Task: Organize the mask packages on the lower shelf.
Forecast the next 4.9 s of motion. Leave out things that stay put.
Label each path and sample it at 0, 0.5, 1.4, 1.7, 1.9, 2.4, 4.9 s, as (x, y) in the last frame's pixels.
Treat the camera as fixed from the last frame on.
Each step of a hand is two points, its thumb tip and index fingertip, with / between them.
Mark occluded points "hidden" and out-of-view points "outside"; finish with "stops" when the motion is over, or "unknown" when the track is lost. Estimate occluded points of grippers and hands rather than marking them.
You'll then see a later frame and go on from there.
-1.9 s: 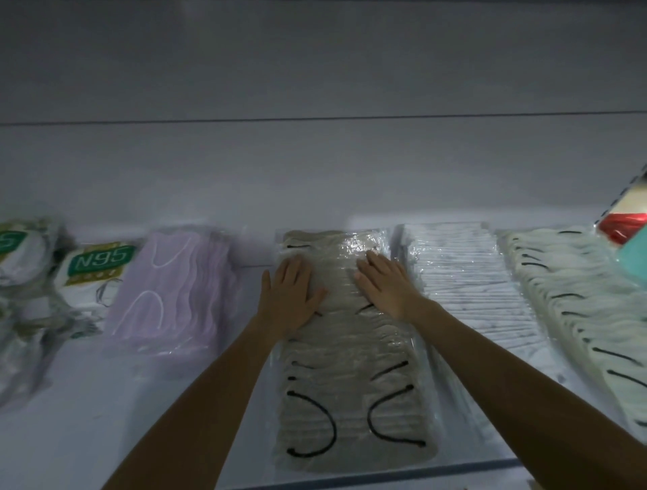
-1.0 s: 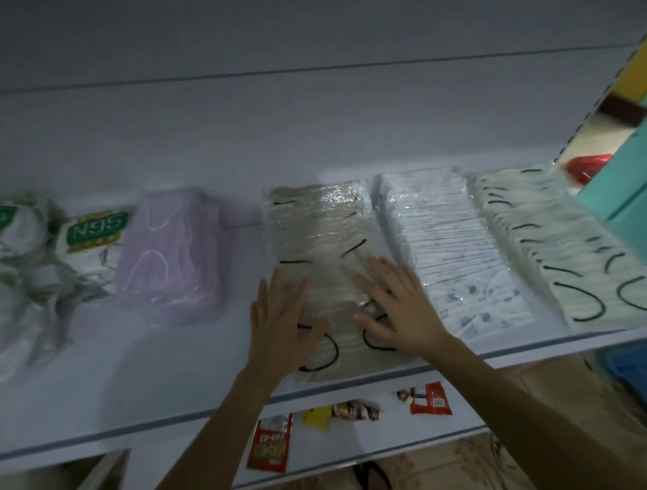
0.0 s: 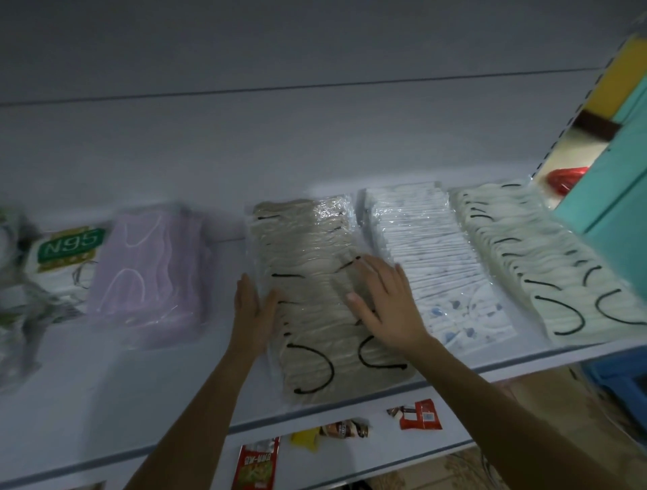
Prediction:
stack of purple mask packets: (149, 273) (149, 273) (149, 273) (143, 266) (150, 262) (161, 261) (195, 250)
left hand: (281, 285)/(248, 269) (265, 299)/(234, 277) (75, 344)/(67, 305) (122, 310)/(121, 284) (148, 312)/(143, 294) (170, 317)/(162, 295) (113, 221)/(125, 232)
right hand: (352, 288)/(356, 258) (372, 336)/(376, 298) (151, 308)/(207, 275) (141, 282)/(229, 286) (145, 285)/(211, 291) (166, 292)/(207, 286) (228, 250)/(236, 227)

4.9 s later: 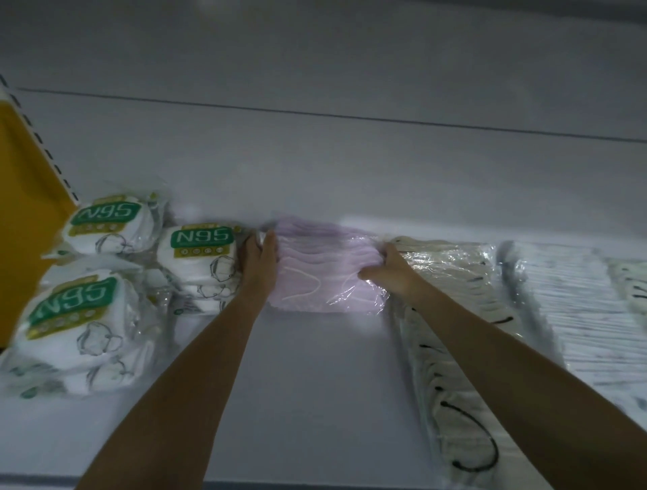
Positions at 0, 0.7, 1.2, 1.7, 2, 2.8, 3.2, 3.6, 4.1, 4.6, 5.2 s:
stack of purple mask packets: (326, 269) (329, 268) (329, 271) (335, 269) (335, 268) (327, 270) (327, 272) (326, 273) (328, 279) (329, 291) (325, 303)
left hand: (269, 226)/(265, 238) (285, 232)/(271, 240) (279, 237)/(264, 241) (290, 223)/(287, 249) (289, 224)/(292, 251) (280, 230)/(258, 226) (306, 284)/(261, 228) (304, 288)/(259, 229) (313, 293)/(257, 233) (307, 306)/(254, 262) (298, 323)/(261, 287)
right hand: (361, 276)/(369, 254) (372, 266)/(386, 245) (368, 267)/(383, 251) (363, 263)/(379, 244) (372, 268)/(379, 256) (362, 268)/(380, 246) (362, 271)/(379, 252) (355, 277)/(364, 262) (353, 285)/(386, 260) (353, 297)/(380, 274) (346, 320)/(366, 299)

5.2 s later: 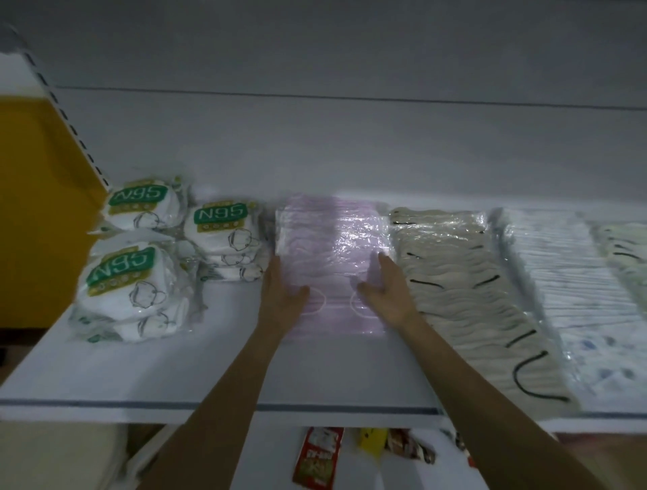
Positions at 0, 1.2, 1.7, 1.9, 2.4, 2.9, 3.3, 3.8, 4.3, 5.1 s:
stack of purple mask packets: (332, 267) (332, 278) (335, 279) (333, 278) (333, 279) (334, 282) (335, 285) (335, 292) stops
left hand: (309, 285)/(275, 256) (325, 226)/(300, 206) (298, 217)/(282, 206) (297, 218)/(283, 207) (303, 219)/(288, 196) (305, 221)/(288, 201) (311, 224)/(288, 199) (309, 237)/(298, 215) (329, 251)/(318, 241) (332, 324)/(320, 301)
right hand: (350, 280)/(367, 263) (342, 228)/(352, 205) (354, 231)/(381, 203) (353, 232)/(383, 203) (361, 234)/(371, 215) (361, 228)/(369, 215) (356, 229)/(369, 210) (344, 244)/(355, 223) (354, 264)/(353, 236) (341, 316)/(350, 291)

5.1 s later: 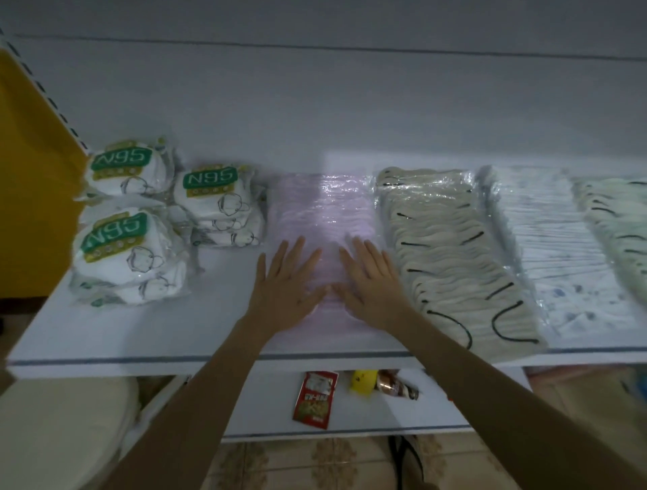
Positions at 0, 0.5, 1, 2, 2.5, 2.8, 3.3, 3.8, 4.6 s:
stack of N95 mask packs: (216, 202) (216, 202) (216, 202) (216, 202) (216, 202) (216, 202) (216, 202) (220, 202) (235, 206)
left hand: (326, 282)/(313, 262) (372, 328)/(364, 294) (385, 339)/(380, 306) (310, 305)/(277, 268) (213, 259)/(191, 224) (61, 286)/(40, 253) (118, 244)/(106, 215) (196, 175)/(191, 162) (206, 171)/(195, 186)
right hand: (334, 274)/(343, 251) (449, 333)/(468, 299) (438, 324)/(458, 304) (342, 301)/(347, 265) (229, 262)/(241, 219) (176, 255)/(203, 214) (215, 183)/(243, 194) (208, 181)/(242, 204) (235, 203)/(244, 203)

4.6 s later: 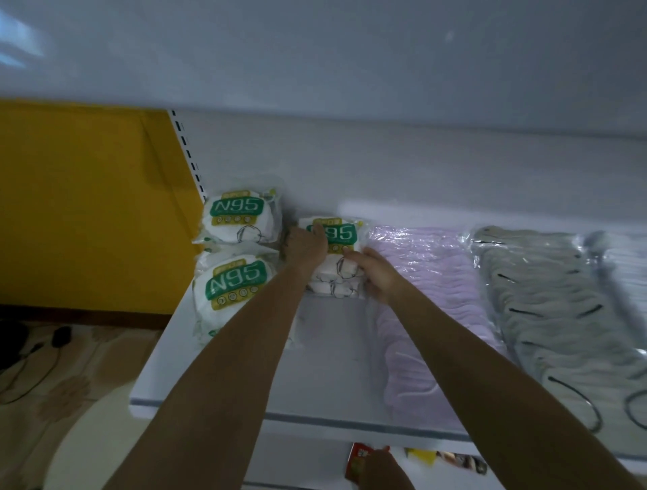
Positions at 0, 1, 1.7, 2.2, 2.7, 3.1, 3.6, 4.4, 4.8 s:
stack of N95 mask packs: (334, 255) (336, 254) (331, 249) (332, 258) (335, 259) (333, 264) (326, 240) stops
stack of N95 mask packs: (238, 293) (238, 293) (238, 293) (238, 293) (238, 293) (238, 293) (237, 297) (322, 311) (324, 337)
left hand: (317, 222)/(298, 233) (320, 222)/(302, 237) (311, 209)/(283, 204) (321, 224)/(300, 204) (319, 235)/(307, 224) (328, 217)/(315, 204) (210, 271)/(188, 272) (307, 311)/(281, 284) (316, 326)/(299, 305)
right hand: (340, 253)/(341, 252) (343, 229)/(346, 244) (345, 228)/(349, 233) (335, 220)/(367, 219) (363, 211)/(356, 221) (362, 239)/(383, 224) (253, 272)/(287, 271) (330, 324)/(362, 298) (340, 325)/(360, 312)

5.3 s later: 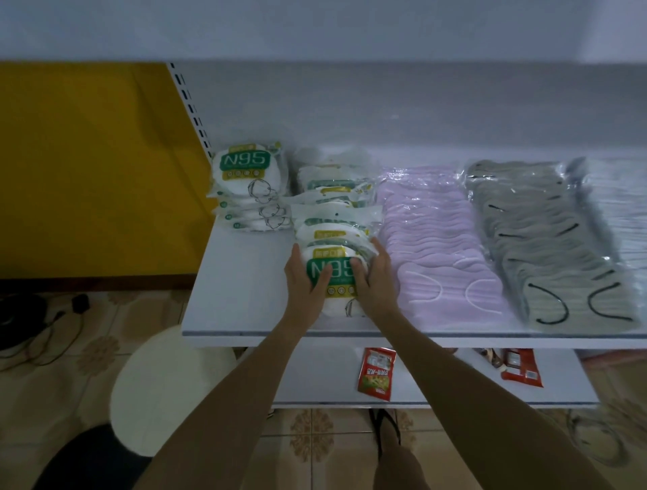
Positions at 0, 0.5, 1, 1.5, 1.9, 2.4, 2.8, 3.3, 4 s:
stack of N95 mask packs: (250, 183) (250, 183) (250, 183) (253, 184) (245, 181) (239, 197) (245, 197) (237, 210) (244, 223)
left hand: (334, 261)/(300, 242) (297, 247)/(260, 229) (221, 157)/(194, 145) (235, 163)/(230, 173) (231, 163)/(235, 166) (217, 181)/(228, 180) (220, 176)/(228, 176) (223, 201)/(213, 181) (197, 176)/(224, 186)
right hand: (351, 253)/(370, 239) (365, 223)/(393, 200) (256, 153)/(289, 147) (254, 160)/(289, 169) (235, 153)/(259, 168) (253, 183)/(287, 179) (257, 182)/(282, 176) (242, 174)/(256, 154) (257, 159)/(275, 149)

